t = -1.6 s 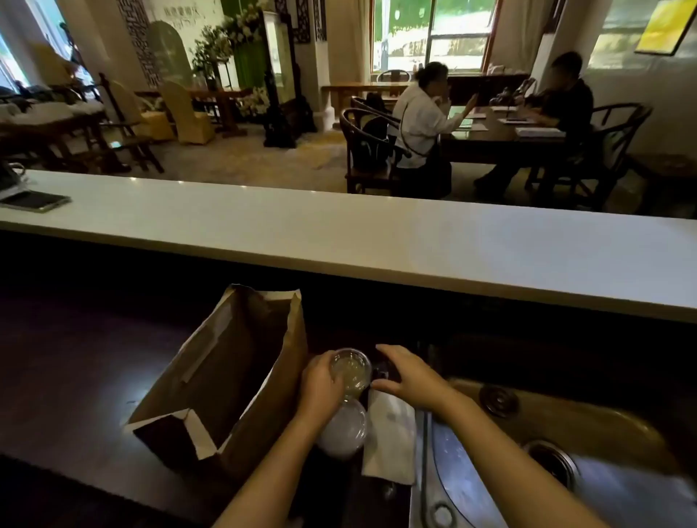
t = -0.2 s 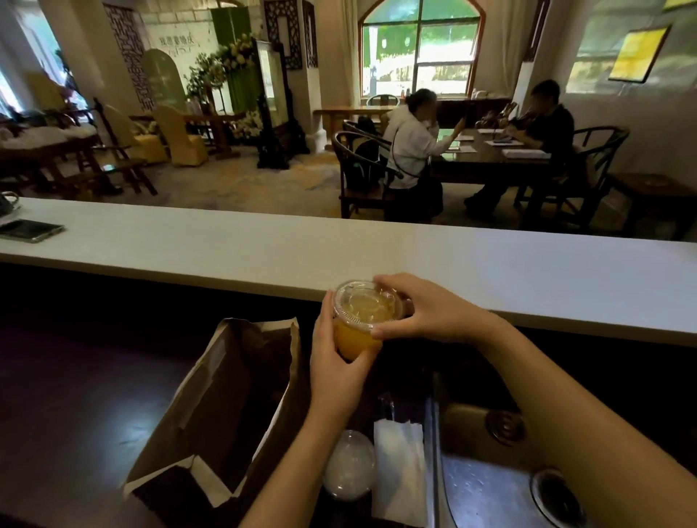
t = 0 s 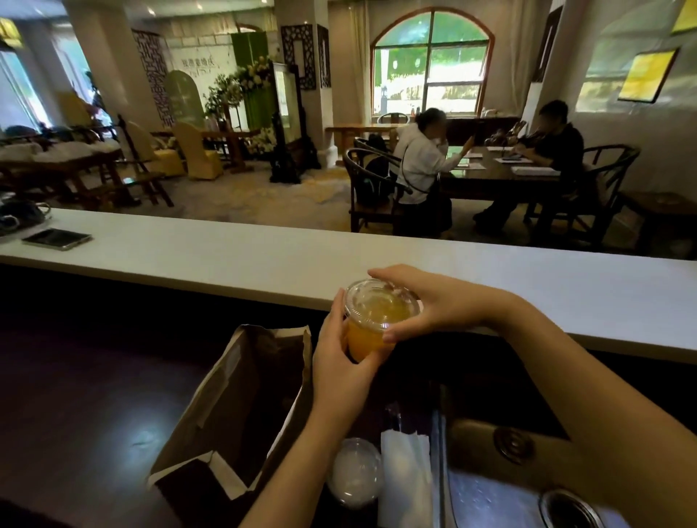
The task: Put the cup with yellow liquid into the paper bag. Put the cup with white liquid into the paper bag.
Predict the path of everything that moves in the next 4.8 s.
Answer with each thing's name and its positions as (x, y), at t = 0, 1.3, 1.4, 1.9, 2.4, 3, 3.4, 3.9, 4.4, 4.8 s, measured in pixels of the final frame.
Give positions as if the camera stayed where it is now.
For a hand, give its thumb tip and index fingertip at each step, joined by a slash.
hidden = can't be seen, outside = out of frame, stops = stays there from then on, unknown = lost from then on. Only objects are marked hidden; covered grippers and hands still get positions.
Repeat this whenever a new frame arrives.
lidded plastic cup of yellow drink: (379, 317) (237, 370) (239, 387) (250, 471) (258, 487) (246, 495) stops
brown paper bag: (240, 427) (259, 447) (261, 453) (249, 492) (244, 498) (237, 494) (244, 498) (250, 494) (237, 495) (237, 495)
left hand: (394, 342)/(346, 286) (222, 376)/(228, 373) (220, 384)/(227, 378) (219, 441)/(216, 375) (179, 458)/(194, 391) (146, 462)/(185, 383) (155, 466)/(193, 384) (189, 452)/(208, 380) (201, 469)/(200, 393) outside
right hand: (377, 336)/(362, 267) (223, 399)/(245, 314) (224, 422)/(245, 332) (249, 502)/(251, 420) (263, 516)/(258, 443) outside/(247, 451) outside/(250, 445) (224, 502)/(231, 408) (349, 462)/(347, 396) (341, 514)/(339, 424)

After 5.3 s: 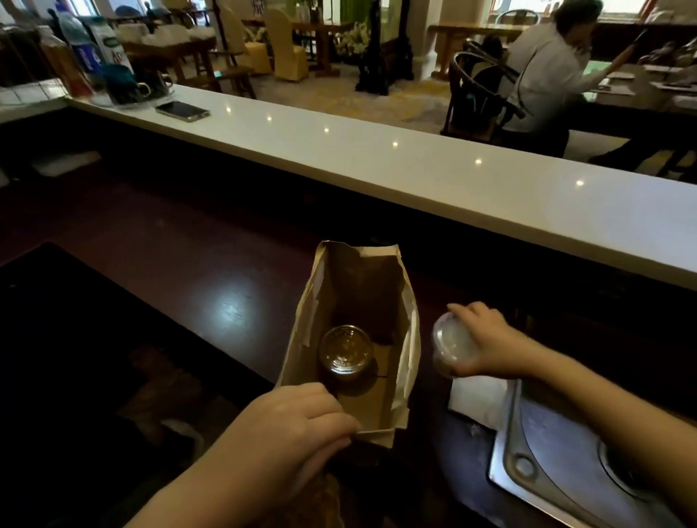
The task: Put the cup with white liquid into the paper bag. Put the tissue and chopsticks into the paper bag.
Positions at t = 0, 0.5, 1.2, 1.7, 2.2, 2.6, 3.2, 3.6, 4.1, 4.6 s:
lidded plastic cup of white drink: (454, 343) (353, 296) (333, 396) (335, 418) (333, 414) (335, 414) (343, 386) stops
brown paper bag: (352, 346) (371, 345) (369, 352) (378, 372) (380, 373) (373, 362) (366, 338) (362, 360) stops
white folded tissue: (479, 396) (479, 396) (479, 396) (479, 396) (479, 396) (479, 396) (479, 396) (479, 396) (479, 396) (493, 366)
left hand: (350, 448)/(366, 447) (362, 464)/(377, 464) (329, 433)/(313, 440) (328, 454)/(318, 460) (329, 458)/(324, 458) (327, 434)/(326, 437) (330, 371)/(333, 386) (378, 364)/(375, 355) (516, 343)/(507, 326) (483, 392)/(462, 372)
right hand: (442, 371)/(445, 300) (331, 325)/(357, 240) (328, 421)/(320, 354) (335, 450)/(328, 378) (326, 438)/(330, 362) (345, 427)/(328, 361) (349, 362)/(349, 284) (409, 316)/(401, 269) (525, 357)/(522, 344) (497, 389)/(487, 372)

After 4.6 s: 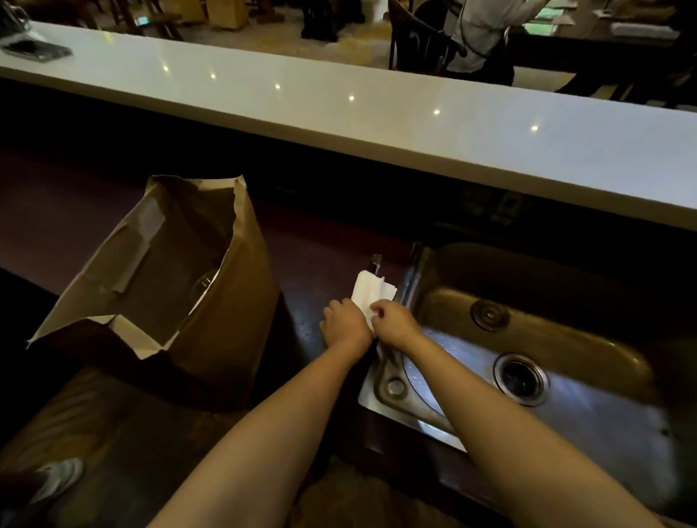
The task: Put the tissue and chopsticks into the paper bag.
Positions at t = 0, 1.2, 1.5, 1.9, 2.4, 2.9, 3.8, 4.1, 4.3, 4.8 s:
white folded tissue: (371, 297) (238, 165) (152, 150) (81, 145) (54, 183) (29, 195) (53, 219) (55, 217) (56, 206) (103, 183)
wrapped dark chopsticks: (375, 265) (307, 143) (255, 131) (210, 126) (206, 186) (223, 183) (261, 309) hidden hidden hidden
left hand: (362, 323)/(346, 308) (230, 111)/(322, 151) (132, 81)/(206, 104) (91, 119)/(136, 134) (47, 173)/(77, 175) (21, 181)/(51, 175) (51, 210)/(78, 202) (55, 203)/(81, 203) (64, 190)/(95, 189) (90, 190)/(95, 167)
right hand: (376, 319)/(373, 305) (263, 25)/(256, 81) (178, 17)/(200, 70) outside (122, 114)/(153, 135) (133, 111)/(167, 136) (222, 309)/(211, 297) (203, 306)/(186, 268) (140, 268)/(145, 210) (140, 157)/(146, 151)

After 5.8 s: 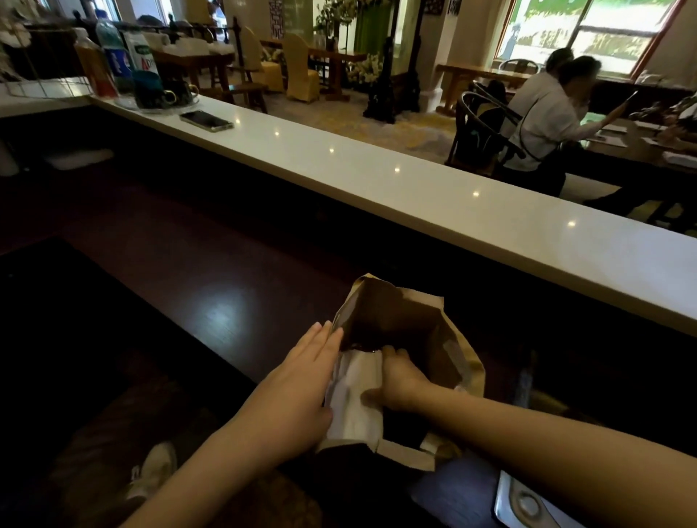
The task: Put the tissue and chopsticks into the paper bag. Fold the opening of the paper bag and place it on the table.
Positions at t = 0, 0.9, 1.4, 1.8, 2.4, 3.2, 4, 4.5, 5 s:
brown paper bag: (394, 376) (405, 379) (399, 379) (422, 397) (473, 384) (480, 390) (472, 391) (470, 388) (467, 395)
white folded tissue: (356, 396) (358, 397) (380, 391) (380, 391) hidden hidden hidden hidden hidden
left hand: (336, 388)/(343, 312) (353, 391)/(355, 309) (387, 377)/(349, 310) (477, 512)/(395, 380) (424, 379)/(426, 339) (419, 365)/(413, 328) (407, 323)/(404, 310) (399, 310)/(407, 304) (412, 303)/(415, 289)
right hand: (360, 394)/(380, 343) (352, 416)/(356, 333) (397, 283)/(397, 261) (421, 277)/(421, 279) (549, 321)/(544, 330) (529, 352)/(524, 330) (514, 322)/(508, 314) (513, 315)/(510, 308) (507, 315)/(495, 310)

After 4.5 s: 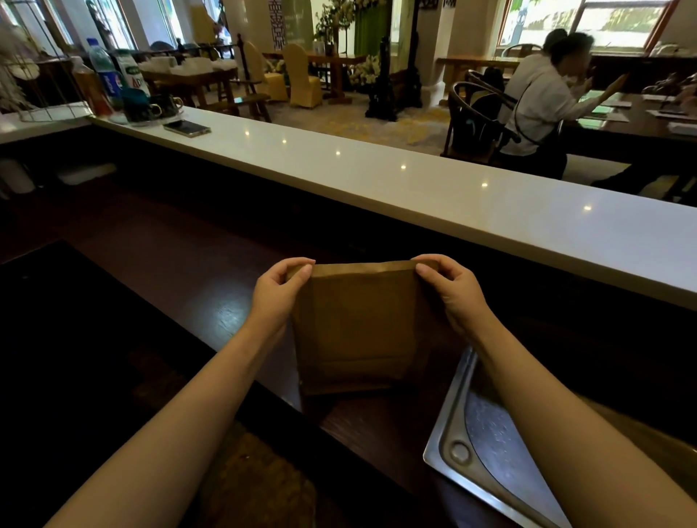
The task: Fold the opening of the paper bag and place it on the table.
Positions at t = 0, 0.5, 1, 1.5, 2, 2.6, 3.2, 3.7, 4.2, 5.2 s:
brown paper bag: (358, 327) (363, 335) (362, 338) (361, 336) (359, 325) (365, 319) (382, 261) (418, 173) (482, 122) (484, 136)
left hand: (309, 267)/(316, 261) (320, 261)/(325, 249) (347, 282)/(344, 282) (332, 282)/(336, 284) (312, 264)/(318, 274) (317, 253)/(326, 259) (329, 177)/(342, 183) (380, 55)/(390, 69) (455, 7)/(462, 26) (489, 52)/(498, 42)
right hand: (416, 268)/(411, 261) (420, 271)/(409, 268) (413, 284)/(408, 281) (413, 289)/(410, 287) (410, 264)/(405, 275) (420, 257)/(407, 266) (456, 232)/(452, 221) (535, 75)/(513, 81) outside/(569, 35) (581, 57)/(558, 86)

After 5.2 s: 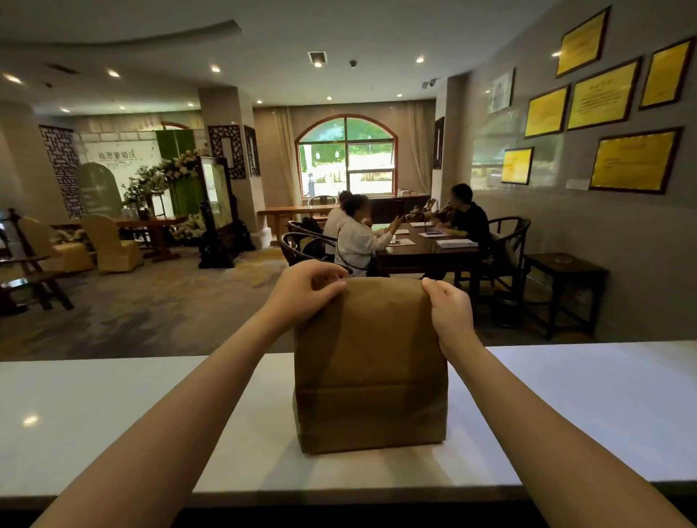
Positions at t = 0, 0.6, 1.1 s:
left hand: (343, 281)/(346, 267) (348, 283)/(346, 287) (372, 238)/(365, 237)
right hand: (429, 276)/(416, 297) (370, 282)/(369, 281) (368, 282)/(370, 277)

